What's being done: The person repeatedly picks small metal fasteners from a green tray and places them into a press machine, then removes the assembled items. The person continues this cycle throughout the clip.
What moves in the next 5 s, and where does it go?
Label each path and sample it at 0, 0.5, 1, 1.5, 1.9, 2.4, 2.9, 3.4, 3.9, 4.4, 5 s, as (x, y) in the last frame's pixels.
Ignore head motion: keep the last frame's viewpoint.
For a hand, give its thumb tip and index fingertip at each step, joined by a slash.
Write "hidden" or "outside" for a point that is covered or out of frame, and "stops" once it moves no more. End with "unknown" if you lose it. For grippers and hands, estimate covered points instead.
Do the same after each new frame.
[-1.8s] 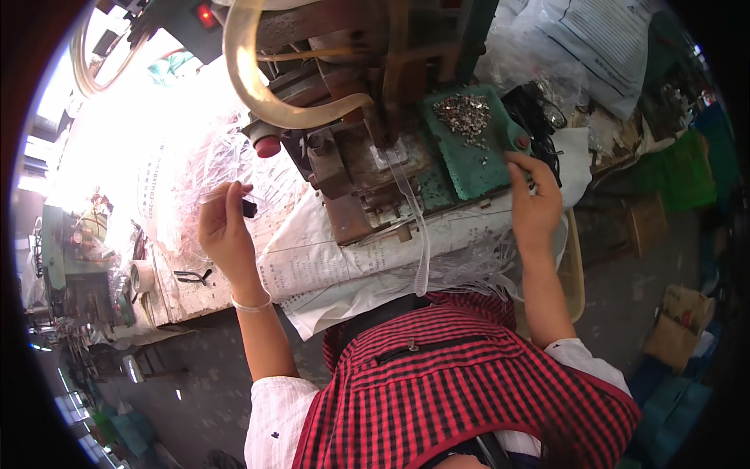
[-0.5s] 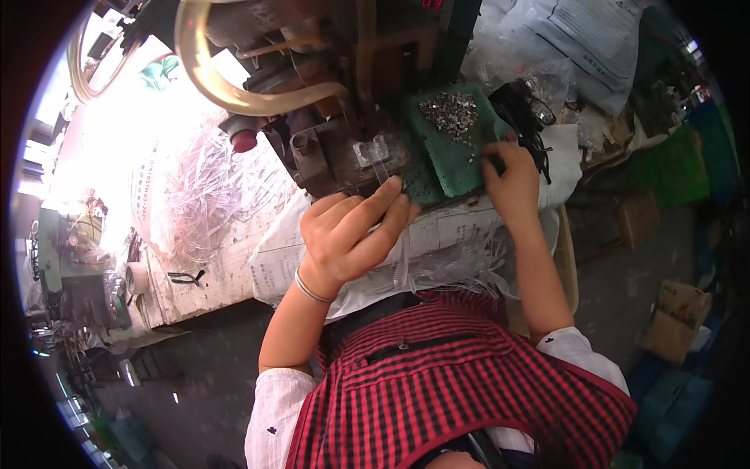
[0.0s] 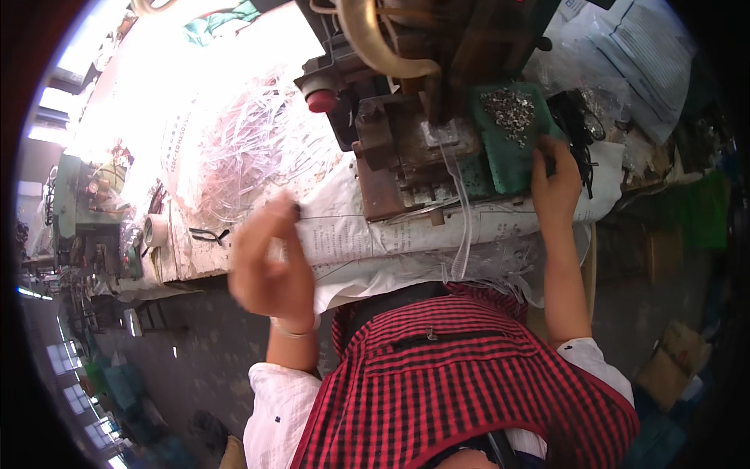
clear plastic strip: hidden hidden hidden (433, 193) (445, 207) (458, 210) (458, 210) (458, 210) hidden hidden hidden
clear plastic strip: hidden hidden hidden hidden hidden hidden hidden hidden hidden (447, 240) (459, 212)
left hand: (311, 204)/(302, 195) (265, 161)/(259, 163) (294, 148)/(295, 147) (440, 197)/(446, 187) (447, 191)/(456, 185) (256, 163)/(259, 154) (255, 142)/(241, 127) (262, 164)/(258, 154) (386, 274)/(386, 269) (440, 249)/(442, 244) (438, 148)/(464, 169)
right hand: (536, 153)/(537, 143) (547, 154)/(546, 145) (450, 121)/(458, 101) (477, 140)/(485, 84) (539, 161)/(541, 150) (527, 137)/(525, 129) (554, 168)/(556, 160) (444, 119)/(456, 96) (469, 151)/(477, 66) (525, 157)/(523, 138) (551, 122)/(552, 107)

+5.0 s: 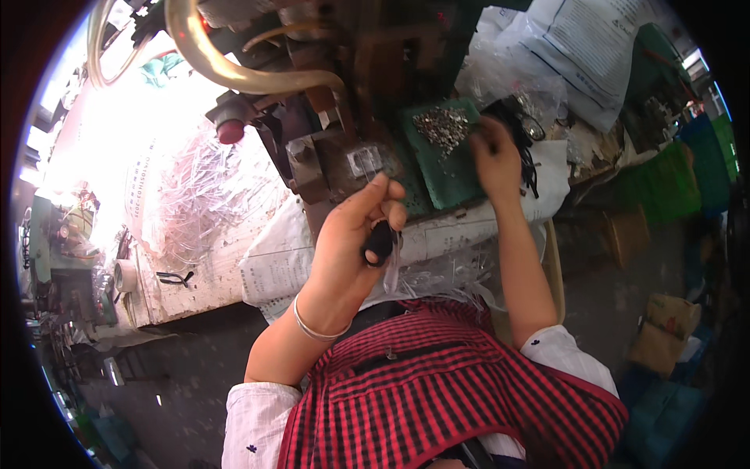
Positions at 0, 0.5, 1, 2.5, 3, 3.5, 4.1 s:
left hand: (373, 176)/(398, 193) (345, 258)/(341, 254) (283, 224)/(279, 222) (388, 211)/(389, 206) (389, 215)/(390, 207) (209, 241)/(210, 234) (224, 181)/(230, 171)
right hand: (486, 136)/(486, 122) (458, 174)/(464, 168) (477, 162)/(477, 153) (460, 149)/(459, 130) (462, 180)/(466, 173) (466, 165)/(470, 159) (442, 168)/(439, 156)

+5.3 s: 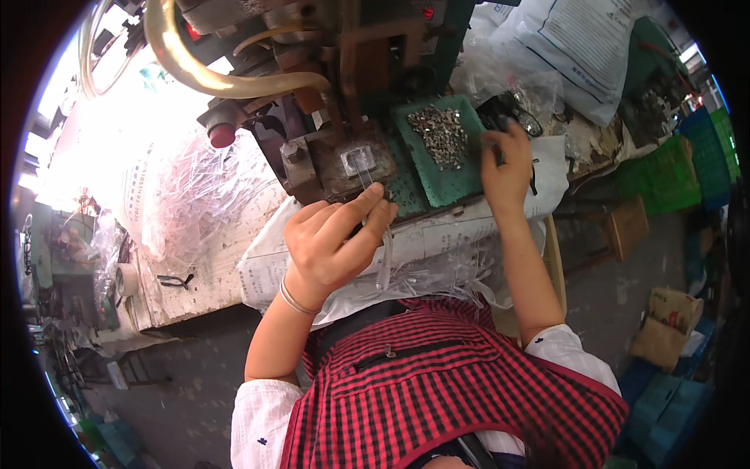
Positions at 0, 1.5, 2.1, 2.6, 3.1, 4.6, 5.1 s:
clear plastic strip: hidden hidden (196, 196) (202, 143) (219, 163) (386, 227) (386, 227)
left hand: (384, 207)/(383, 208) (240, 210)/(239, 209) (191, 192)/(208, 184) (203, 138)/(208, 123) (208, 171)/(213, 154) (223, 219)/(222, 213) (247, 199)/(248, 196)
right hand: (486, 147)/(485, 137) (475, 160)/(475, 153) (387, 126)/(383, 115) (352, 150)/(380, 114) (354, 155)/(386, 102) (474, 177)/(477, 170) (452, 145)/(453, 137)

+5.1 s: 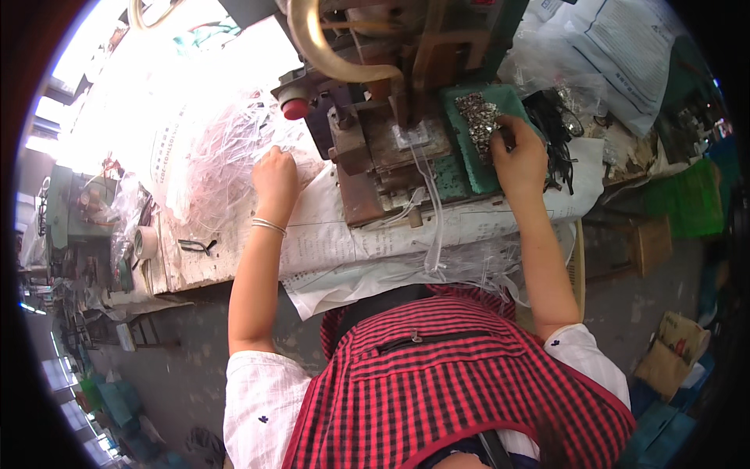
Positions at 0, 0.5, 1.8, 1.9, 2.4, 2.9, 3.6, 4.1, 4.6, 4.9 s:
clear plastic strip: hidden (275, 137) (440, 200) (440, 200) (440, 200) (440, 200) hidden hidden hidden hidden
clear plastic strip: hidden hidden hidden hidden hidden hidden (395, 194) (434, 202) (441, 205) (441, 205)
left hand: (284, 167)/(285, 165) (283, 145)/(282, 137) (383, 227)/(376, 208) (362, 229)/(350, 213) (278, 172)/(275, 172) (271, 156)/(275, 150) (408, 206)/(401, 192) (438, 197)/(439, 191) (245, 187)/(239, 170) (275, 157)/(276, 153)
right hand: (499, 136)/(501, 127) (464, 128)/(463, 117) (521, 136)/(525, 133) (524, 138)/(529, 135) (517, 149)/(518, 142) (453, 116)/(451, 109) (424, 144)/(434, 87) (518, 147)/(521, 138) (525, 140)/(528, 130) (503, 137)/(505, 128)

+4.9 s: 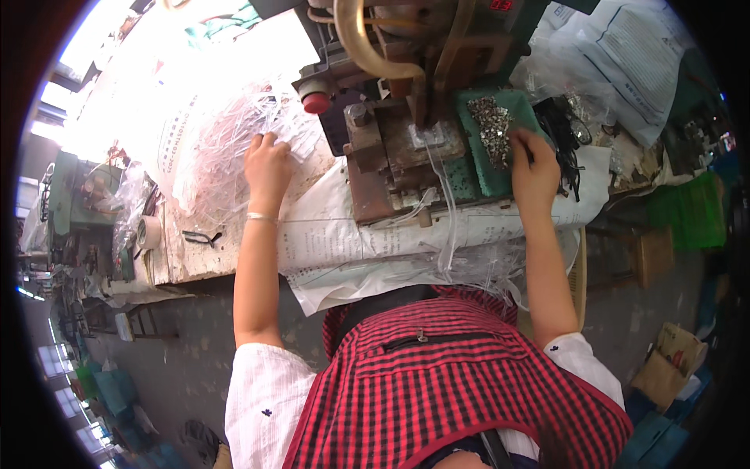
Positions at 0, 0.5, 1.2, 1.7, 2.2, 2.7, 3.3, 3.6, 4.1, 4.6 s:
clear plastic strip: hidden hidden (339, 152) (450, 209) (455, 208) (455, 208) (455, 208) hidden hidden hidden
clear plastic strip: hidden hidden hidden hidden hidden hidden hidden (359, 194) (452, 210) (456, 208)
left hand: (285, 152)/(286, 148) (289, 139)/(291, 131) (344, 144)/(332, 140) (455, 191)/(452, 185) (239, 207)/(233, 198) (272, 166)/(271, 167) (297, 160)/(296, 152) (373, 203)/(357, 188) (454, 200)/(455, 194) (322, 232)/(318, 224)
right hand: (515, 143)/(516, 134) (476, 124)/(472, 109) (432, 158)/(448, 92) (518, 174)/(521, 165) (524, 158)/(522, 149) (555, 185)/(557, 176) (443, 127)/(452, 107) (434, 130)/(452, 90) (516, 176)/(518, 165) (520, 160)/(523, 154)

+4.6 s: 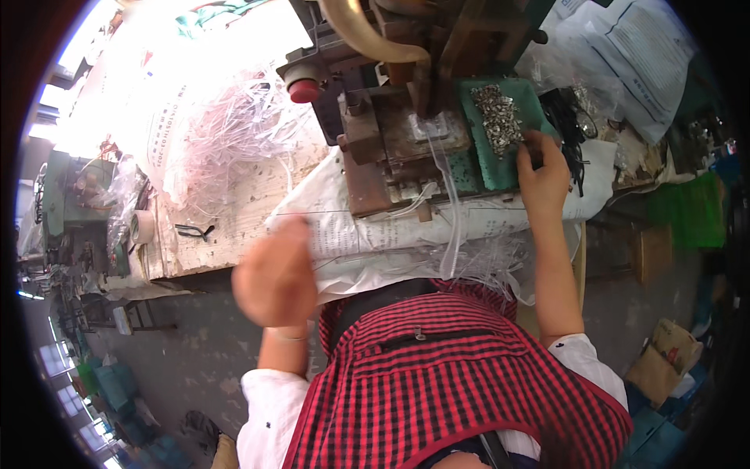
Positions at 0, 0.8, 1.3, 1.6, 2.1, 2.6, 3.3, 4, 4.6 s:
clear plastic strip: hidden (234, 139) (233, 167) (438, 199) (448, 206) (449, 205) (449, 205) hidden hidden
clear plastic strip: hidden hidden hidden hidden hidden hidden (260, 134) (421, 199) (445, 200)
left hand: (310, 231)/(305, 223) (237, 124)/(247, 110) (266, 140)/(254, 138) (438, 185)/(437, 186) (445, 182)/(451, 175) (266, 164)/(264, 163) (267, 129)/(273, 125) (439, 188)/(442, 179) (428, 216)/(440, 204)
right hand: (521, 148)/(524, 141) (522, 144)/(519, 132) (437, 112)/(455, 80) (452, 140)/(459, 77) (503, 159)/(509, 154) (508, 134)/(507, 123) (476, 114)/(476, 99) (461, 132)/(469, 76) (504, 155)/(509, 150)

